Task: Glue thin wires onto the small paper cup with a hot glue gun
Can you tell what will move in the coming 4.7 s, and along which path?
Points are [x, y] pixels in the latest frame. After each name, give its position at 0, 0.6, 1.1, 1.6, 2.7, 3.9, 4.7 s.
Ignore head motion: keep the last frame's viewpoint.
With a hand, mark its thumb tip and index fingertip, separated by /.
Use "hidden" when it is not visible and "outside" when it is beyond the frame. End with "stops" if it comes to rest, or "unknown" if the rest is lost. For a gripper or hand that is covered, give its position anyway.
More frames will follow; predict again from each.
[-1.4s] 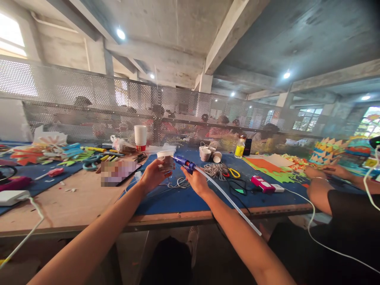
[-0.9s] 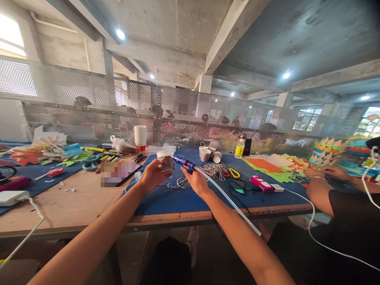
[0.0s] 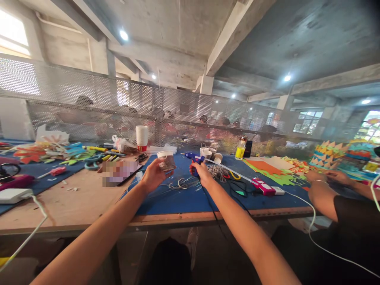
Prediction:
small paper cup: [166, 161] [167, 161] [167, 162] [169, 162] [171, 164] stops
blue hot glue gun: [195, 158] [185, 166] [185, 174] stops
left hand: [165, 161]/[171, 158] [168, 162]/[171, 158] [169, 162]/[172, 159] [173, 164]/[174, 160] [171, 164]/[178, 161] stops
right hand: [192, 164]/[191, 165] [181, 169]/[187, 175] [182, 166]/[185, 169] [175, 166]/[177, 167] [182, 160]/[183, 162] stops

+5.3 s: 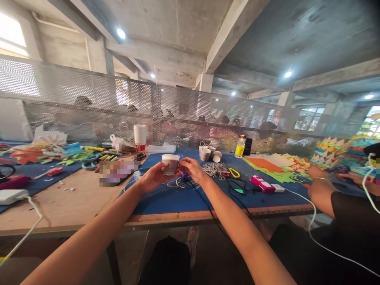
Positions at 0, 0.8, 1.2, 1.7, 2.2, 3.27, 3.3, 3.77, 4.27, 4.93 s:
small paper cup: [170, 164] [170, 163] [167, 164] [165, 161] [166, 161] [165, 159] [166, 159] [164, 160] [161, 160] [161, 160]
blue hot glue gun: [184, 174] [184, 174] [184, 174] [184, 174] [183, 170] [187, 150] [188, 150] [192, 149] [187, 156] [181, 163]
left hand: [167, 165]/[175, 162] [170, 165]/[178, 162] [173, 165]/[175, 162] [169, 162]/[171, 160] [169, 162]/[172, 160] [168, 163]/[173, 159] [168, 162]/[173, 159] [168, 162]/[172, 160] [165, 162]/[168, 159] [165, 162]/[167, 159]
right hand: [179, 162]/[181, 163] [177, 159]/[180, 163] [174, 162]/[176, 165] [184, 168]/[189, 172] [179, 174]/[187, 176] [186, 160]/[190, 156] [187, 159]/[191, 155] [187, 156]/[187, 155] unknown

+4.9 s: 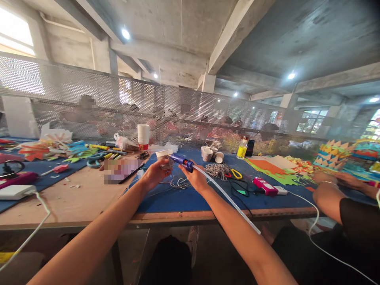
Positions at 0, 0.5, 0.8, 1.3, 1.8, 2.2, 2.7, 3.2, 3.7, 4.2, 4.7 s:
right hand: [180, 166]/[185, 166] [179, 166]/[184, 167] [179, 166]/[185, 167] [180, 166]/[185, 167] [180, 165]/[185, 167] [181, 165]/[186, 166] [181, 165]/[186, 166] [182, 164]/[186, 166] [182, 164]/[186, 165] [183, 163]/[186, 163] [187, 164]/[187, 168]

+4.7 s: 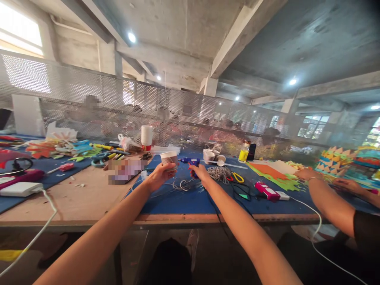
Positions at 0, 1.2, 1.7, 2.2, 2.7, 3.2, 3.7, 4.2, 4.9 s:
small paper cup: [169, 161] [172, 161] [172, 162] [173, 163] [174, 163] [174, 164] stops
blue hot glue gun: [192, 162] hidden hidden [190, 174] stops
left hand: [175, 165]/[177, 161] [178, 164]/[178, 163] [178, 164]/[179, 164] [179, 165]/[182, 163] stops
right hand: [190, 166]/[189, 170] [175, 168]/[180, 168] [179, 165]/[181, 168] [185, 161]/[186, 163] [187, 160]/[188, 163] [187, 161]/[188, 163] [186, 161]/[188, 164] [186, 162]/[187, 164] [185, 164]/[187, 165]

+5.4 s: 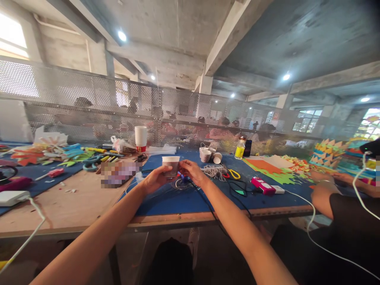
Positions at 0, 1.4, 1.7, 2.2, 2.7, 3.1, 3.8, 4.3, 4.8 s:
small paper cup: [170, 165] [168, 163] [168, 161] [167, 160] [166, 159] [165, 160] stops
blue hot glue gun: [184, 177] [184, 177] [180, 172] [182, 168] [185, 157] [187, 153] [178, 163] [177, 166] [176, 167]
left hand: [172, 168]/[178, 165] [172, 164]/[175, 162] [169, 162]/[173, 159] [168, 161]/[174, 159] [166, 161]/[173, 158] [164, 159]/[171, 158] [167, 164]/[171, 160] stops
right hand: [179, 163]/[180, 165] [184, 161]/[182, 166] [181, 174]/[187, 177] [183, 171]/[185, 175] [186, 163]/[187, 164] [186, 160]/[189, 157] [178, 168]/[181, 168] [177, 169]/[180, 171] [177, 170]/[181, 171]

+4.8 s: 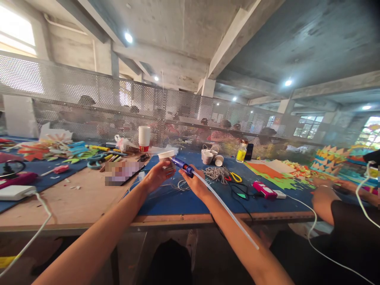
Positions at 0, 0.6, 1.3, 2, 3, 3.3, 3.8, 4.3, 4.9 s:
blue hot glue gun: [185, 168] [184, 168] [185, 168] [185, 168] [187, 166] [187, 166] [187, 166] [188, 165] [195, 159]
right hand: [180, 170]/[184, 172] [180, 170]/[184, 172] [181, 170]/[185, 172] [182, 170]/[186, 172] [183, 169]/[187, 171] [183, 169]/[187, 171] [182, 169]/[186, 171] [183, 169]/[187, 170] [190, 162]/[191, 165]

